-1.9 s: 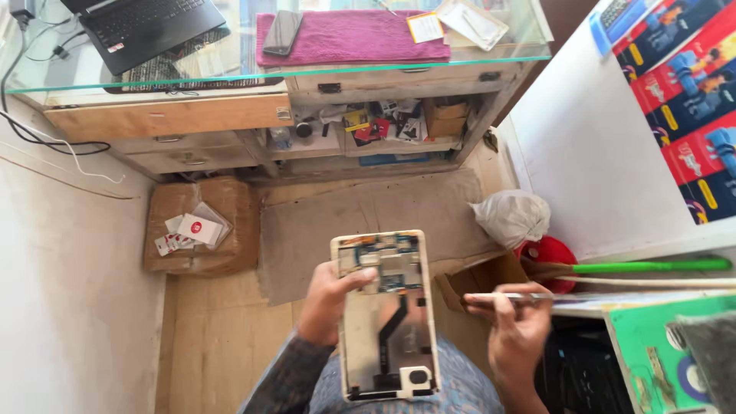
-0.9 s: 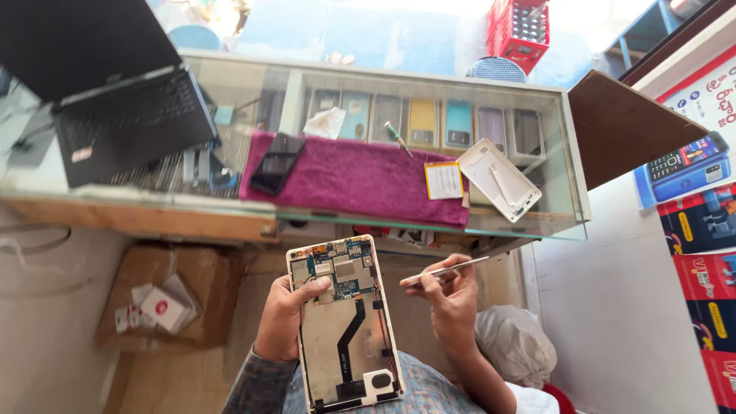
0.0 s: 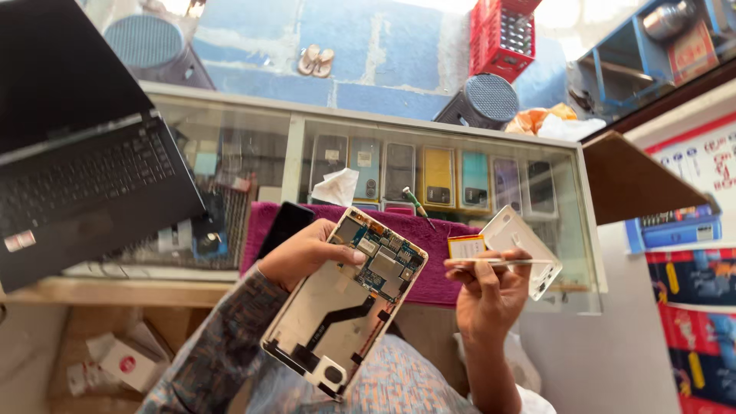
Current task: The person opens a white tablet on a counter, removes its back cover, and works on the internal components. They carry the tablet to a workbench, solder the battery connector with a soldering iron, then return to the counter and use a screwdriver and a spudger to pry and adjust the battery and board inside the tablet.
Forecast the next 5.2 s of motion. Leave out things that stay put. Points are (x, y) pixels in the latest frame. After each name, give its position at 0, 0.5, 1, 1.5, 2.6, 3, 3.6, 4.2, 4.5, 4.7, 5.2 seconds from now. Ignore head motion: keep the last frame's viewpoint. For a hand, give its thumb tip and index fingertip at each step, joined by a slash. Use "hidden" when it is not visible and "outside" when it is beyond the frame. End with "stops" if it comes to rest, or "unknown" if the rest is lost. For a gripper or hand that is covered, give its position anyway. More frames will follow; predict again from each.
opened white tablet: (345, 301) (426, 287) (420, 294) (398, 301) (402, 307) (401, 313) (400, 321) (407, 330) (410, 336) (412, 345) (411, 354)
metal tweezers: (498, 262) (551, 228) (519, 228) (491, 256) (491, 266) (489, 269) (498, 270) (503, 269) (501, 269) (499, 273) (493, 274)
left hand: (360, 258)/(369, 255) (441, 264)/(449, 252) (439, 276)/(461, 259) (421, 281)/(439, 270) (423, 288)/(449, 273) (420, 290)/(446, 279) (424, 300)/(450, 288) (428, 313)/(457, 300) (427, 316)/(459, 303) (429, 322)/(461, 311) (428, 328)/(456, 320)
right hand: (482, 262)/(503, 249) (535, 235)/(552, 219) (493, 237)/(516, 221) (459, 260)/(477, 250) (461, 272)/(476, 262) (461, 273)/(475, 265) (474, 272)/(488, 262) (474, 278)/(486, 268) (473, 282)/(482, 272) (474, 290)/(481, 280) (470, 289)/(477, 279)

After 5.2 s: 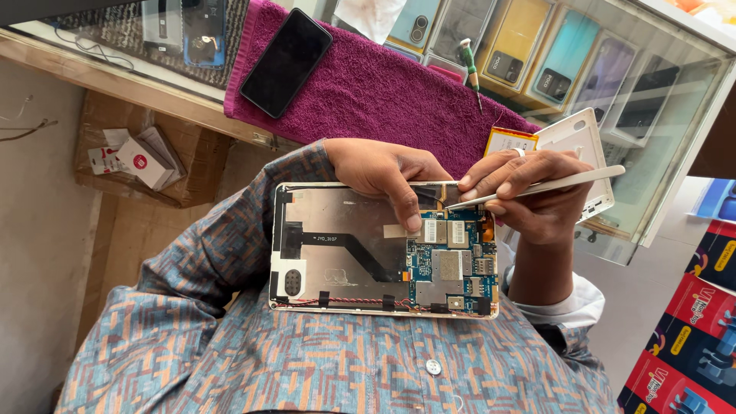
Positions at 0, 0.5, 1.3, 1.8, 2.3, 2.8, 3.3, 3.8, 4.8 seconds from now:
opened white tablet: (385, 248) (383, 251) (377, 258) (379, 259) (380, 258) (380, 255) (379, 254) (377, 246) (366, 229)
metal tweezers: (535, 189) (524, 179) (511, 183) (521, 186) (512, 183) (521, 179) (520, 172) (554, 192) (530, 211)
left hand: (416, 227)/(458, 228) (418, 230)/(454, 210) (418, 242)/(448, 233) (415, 243)/(446, 243) (417, 240)/(445, 241) (420, 240)/(452, 237) (422, 240)/(451, 222) (430, 215)/(450, 223) (400, 189)/(433, 194)
right hand: (492, 198)/(509, 188) (489, 192)/(503, 183) (481, 201)/(493, 191) (482, 211)/(494, 198) (486, 203)/(495, 195) (484, 202)/(496, 191) (479, 203)/(493, 192) (509, 197)/(526, 188) (475, 193)/(497, 183)

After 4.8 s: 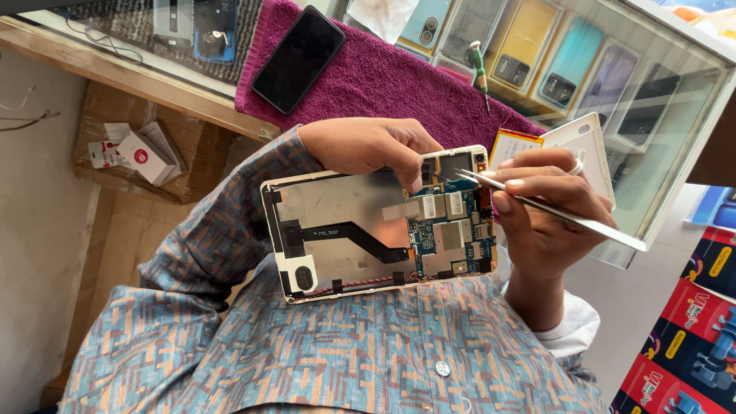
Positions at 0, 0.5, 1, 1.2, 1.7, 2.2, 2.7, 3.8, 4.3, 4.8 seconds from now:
opened white tablet: (381, 224) (378, 218) (379, 220) (380, 220) (383, 219) (381, 223) (382, 223) (380, 228) (375, 209) (429, 138)
metal tweezers: (549, 208) (526, 204) (584, 194) (522, 203) (527, 216) (519, 211) (515, 208) (513, 216) (617, 196) (612, 167)
left hand: (417, 185)/(448, 192) (403, 178)/(417, 181) (403, 179)/(427, 179) (404, 178)/(448, 175) (413, 179)/(464, 184) (416, 183)/(458, 194) (416, 184)/(460, 191) (418, 192)/(459, 195) (405, 171)/(448, 159) (400, 73)/(422, 48)
right hand: (493, 190)/(516, 181) (503, 203)/(509, 196) (618, 196)/(548, 189) (510, 205)/(512, 186) (476, 205)/(486, 196) (470, 206)/(479, 194) (471, 209)/(478, 194) (468, 206)/(478, 196) (626, 203)/(584, 188) (589, 162)/(567, 150)

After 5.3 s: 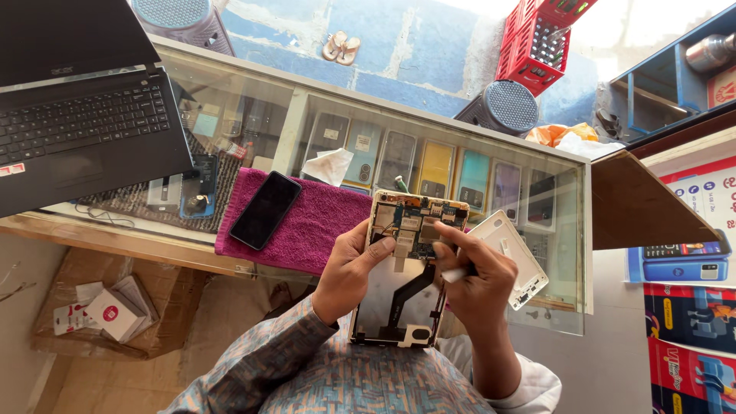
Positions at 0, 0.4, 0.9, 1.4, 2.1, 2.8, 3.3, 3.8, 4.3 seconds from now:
opened white tablet: (405, 269) (409, 271) (408, 268) (397, 257) (399, 236) (404, 275) (393, 207) (405, 223) (401, 233)
metal tweezers: (455, 274) (425, 258) (423, 254) (474, 252) (461, 249) (455, 250) (450, 250) (463, 237) (458, 231)
left hand: (391, 239)/(404, 224) (394, 240)/(410, 223) (397, 240)/(409, 225) (377, 227)/(391, 216) (337, 195)/(368, 192) (366, 259)/(376, 256) (355, 233)/(366, 230) (363, 249)/(387, 233) (399, 264)/(396, 238)
right hand: (436, 243)/(443, 222) (418, 237)/(422, 213) (414, 230)/(418, 215) (449, 222)/(451, 215) (437, 260)/(427, 264) (447, 216)/(444, 225) (457, 240)/(431, 234) (443, 237)/(439, 248) (444, 234)/(431, 235)

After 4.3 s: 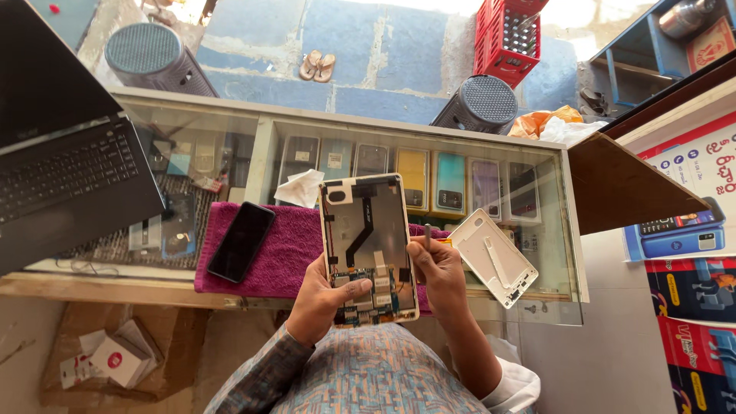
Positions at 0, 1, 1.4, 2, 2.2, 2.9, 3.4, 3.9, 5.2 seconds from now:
opened white tablet: (369, 250) (306, 204) (288, 202) (311, 208) (311, 209) (302, 215) (305, 216) stops
metal tweezers: (428, 239) (423, 263) (379, 288) (396, 281) (398, 284) (389, 289) (391, 299) (397, 300) (391, 305)
left hand: (367, 283)/(364, 256) (307, 244)/(306, 218) (293, 236)/(289, 216) (320, 241)/(313, 223) (321, 244)/(314, 225) (317, 253)/(308, 232) (318, 253)/(312, 234) stops
right hand: (414, 244)/(403, 247) (416, 263)/(410, 256) (357, 271)/(373, 262) (373, 263)/(383, 258) (375, 266)/(384, 260) (365, 271)/(376, 264) (369, 274)/(374, 264) (381, 276)/(379, 270) (371, 283)/(373, 275)

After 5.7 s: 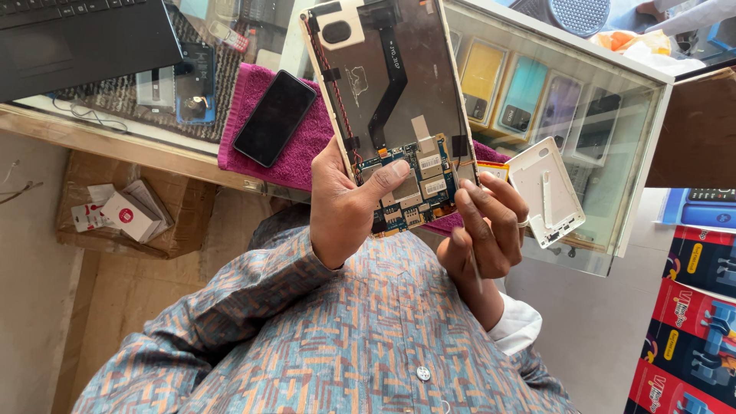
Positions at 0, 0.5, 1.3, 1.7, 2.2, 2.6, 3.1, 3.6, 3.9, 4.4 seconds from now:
opened white tablet: (392, 113) (394, 113) (392, 109) (392, 105) (390, 113) (391, 106) (396, 123) (386, 131) (384, 127) (385, 121)
metal tweezers: (471, 236) (471, 235) (473, 232) (588, 239) (516, 197) (497, 201) (471, 206) (471, 214) (524, 213) (517, 230)
left hand: (400, 164)/(392, 137) (403, 164)/(395, 142) (400, 160)/(392, 133) (398, 162)/(390, 135) (397, 166)/(389, 140) (401, 168)/(391, 140) (398, 169)/(390, 146) (386, 172)/(381, 146) (375, 166)/(372, 143) (381, 159)/(374, 137)
right hand: (463, 222)/(460, 191) (471, 235)/(455, 195) (470, 247)/(458, 197) (641, 294)/(592, 243) (488, 174)/(478, 164) (466, 171)/(472, 162) (458, 181)/(462, 166) (457, 180)/(465, 174) (494, 190)/(490, 186) (484, 205)/(484, 198)

